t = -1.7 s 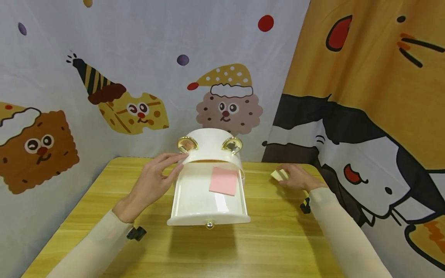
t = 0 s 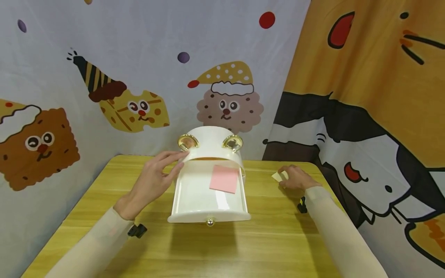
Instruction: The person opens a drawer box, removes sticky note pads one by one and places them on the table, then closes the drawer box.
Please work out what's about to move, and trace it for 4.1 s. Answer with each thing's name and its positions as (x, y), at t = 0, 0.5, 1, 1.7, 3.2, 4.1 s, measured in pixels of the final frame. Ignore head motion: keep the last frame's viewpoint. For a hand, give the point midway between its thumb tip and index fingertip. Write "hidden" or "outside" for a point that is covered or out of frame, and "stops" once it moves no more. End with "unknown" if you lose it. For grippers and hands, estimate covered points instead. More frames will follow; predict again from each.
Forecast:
right hand: (280, 178) (281, 179) (281, 177) (275, 172) (260, 175) (244, 180)

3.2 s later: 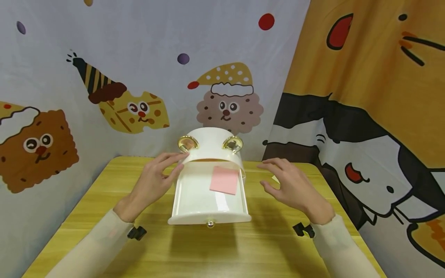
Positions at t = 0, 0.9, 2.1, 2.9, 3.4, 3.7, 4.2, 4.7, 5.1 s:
pink sticky note pad: (224, 180) (224, 180) (224, 180) (223, 183) (222, 185) stops
right hand: (260, 176) (245, 181) (222, 187) (219, 188) (219, 191) stops

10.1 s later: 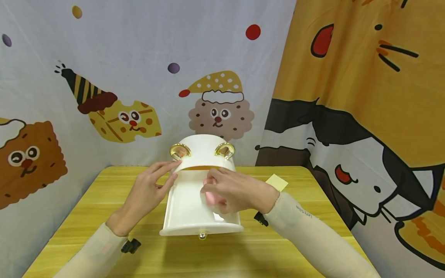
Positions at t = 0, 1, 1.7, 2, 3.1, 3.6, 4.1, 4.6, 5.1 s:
pink sticky note pad: (215, 198) (212, 193) hidden hidden (230, 181) (246, 176) (260, 177) (265, 181) (265, 183)
right hand: (212, 201) (210, 197) (211, 184) (215, 184) (240, 183) (255, 178) (267, 180) (271, 185) (271, 186)

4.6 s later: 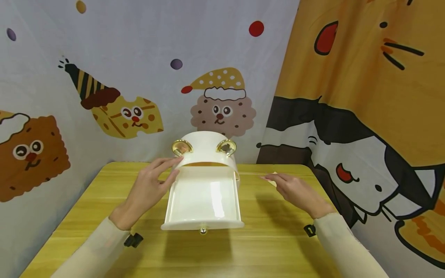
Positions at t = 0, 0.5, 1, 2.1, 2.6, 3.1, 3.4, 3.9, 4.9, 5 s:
pink sticky note pad: (266, 178) (266, 180) (260, 183) (254, 186) (255, 190) (256, 194) stops
right hand: (272, 182) (271, 184) (264, 184) (257, 188) (259, 193) (259, 199) (259, 200) (259, 202) (257, 198) (257, 197)

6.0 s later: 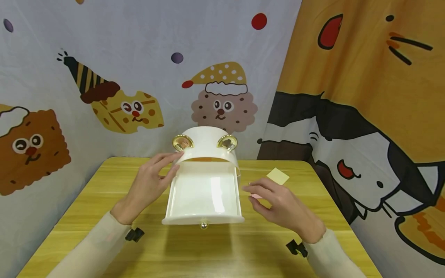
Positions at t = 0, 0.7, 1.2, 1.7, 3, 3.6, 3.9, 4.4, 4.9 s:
white drawer with gold knob: (204, 195) (204, 195) (204, 195) (204, 195) (203, 195) (204, 193) (204, 191) (204, 188) (205, 181)
right hand: (247, 196) (229, 217) (217, 226) (208, 232) (203, 231) (203, 228) (204, 223) (204, 213) (203, 201)

